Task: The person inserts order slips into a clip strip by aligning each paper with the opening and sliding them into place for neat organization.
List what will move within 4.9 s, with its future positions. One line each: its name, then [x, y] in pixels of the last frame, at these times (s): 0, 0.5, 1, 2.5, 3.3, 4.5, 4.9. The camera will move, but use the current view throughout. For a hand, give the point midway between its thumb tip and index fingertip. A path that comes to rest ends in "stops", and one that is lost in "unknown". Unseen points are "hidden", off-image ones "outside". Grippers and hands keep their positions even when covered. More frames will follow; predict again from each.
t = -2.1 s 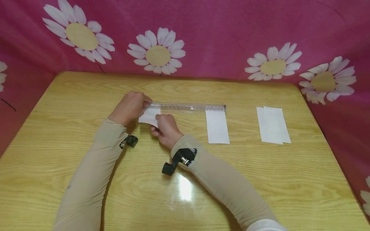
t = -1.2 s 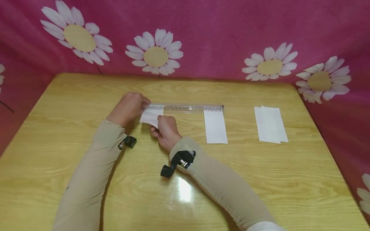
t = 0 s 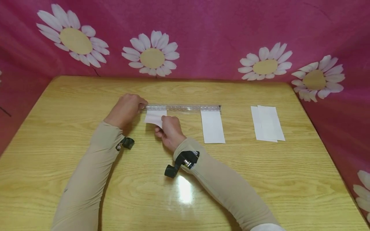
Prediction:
white paper order slip: [156, 117] [158, 117] [161, 117] [166, 117] [165, 117] [168, 116] [170, 115]
right hand: [164, 118] [166, 118] [169, 118] [174, 117] [170, 118] [175, 117] [177, 117]

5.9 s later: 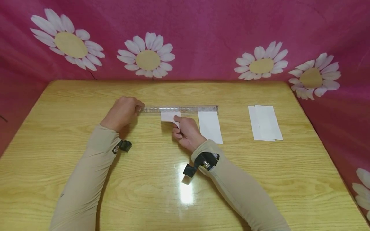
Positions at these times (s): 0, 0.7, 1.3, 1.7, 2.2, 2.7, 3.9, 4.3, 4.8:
white paper order slip: [171, 117] [174, 116] [177, 116] [179, 116] [181, 116] [183, 116] [187, 116] stops
right hand: [178, 117] [181, 116] [184, 117] [186, 116] [188, 116] [190, 117] [194, 117] stops

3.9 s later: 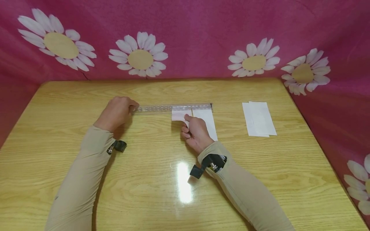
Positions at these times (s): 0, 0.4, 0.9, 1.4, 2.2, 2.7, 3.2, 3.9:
white paper order slip: [182, 115] [182, 115] [182, 115] [183, 116] [185, 118] [184, 126] stops
right hand: [189, 116] [190, 116] [189, 116] [189, 115] [195, 119] [203, 117] [216, 106] [231, 98]

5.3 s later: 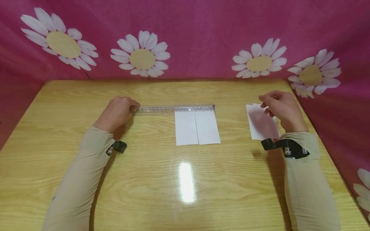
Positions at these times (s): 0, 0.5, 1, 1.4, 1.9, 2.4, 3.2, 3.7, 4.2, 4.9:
white paper order slip: [266, 121] [266, 121] [266, 121] [267, 121] [267, 119] [265, 116] [264, 106] [262, 103] [257, 100] [241, 100]
right hand: [258, 98] [266, 105] [268, 118] [268, 127] [268, 126] [268, 119] [269, 105] [264, 103] [259, 100] [245, 101]

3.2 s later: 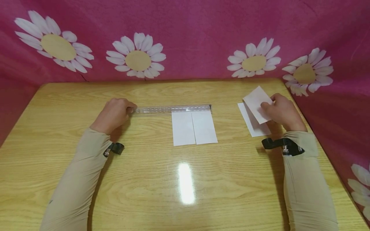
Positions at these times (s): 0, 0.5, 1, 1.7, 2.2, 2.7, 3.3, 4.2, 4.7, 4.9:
white paper order slip: [260, 105] [257, 102] [253, 99] [238, 99] [222, 97] [203, 101] [177, 109] [157, 120] [149, 126] [146, 127]
right hand: [264, 104] [259, 102] [254, 100] [240, 100] [226, 99] [208, 102] [182, 110] [165, 120] [156, 125] [157, 127]

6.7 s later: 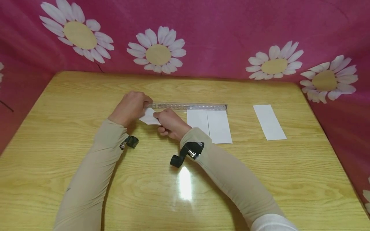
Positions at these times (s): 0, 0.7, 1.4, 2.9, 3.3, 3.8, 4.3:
white paper order slip: [149, 117] [150, 117] [147, 117] [153, 114] [156, 115] [159, 115] [162, 115]
right hand: [155, 117] [157, 118] [153, 117] [162, 115] [165, 116] [167, 116] [170, 116]

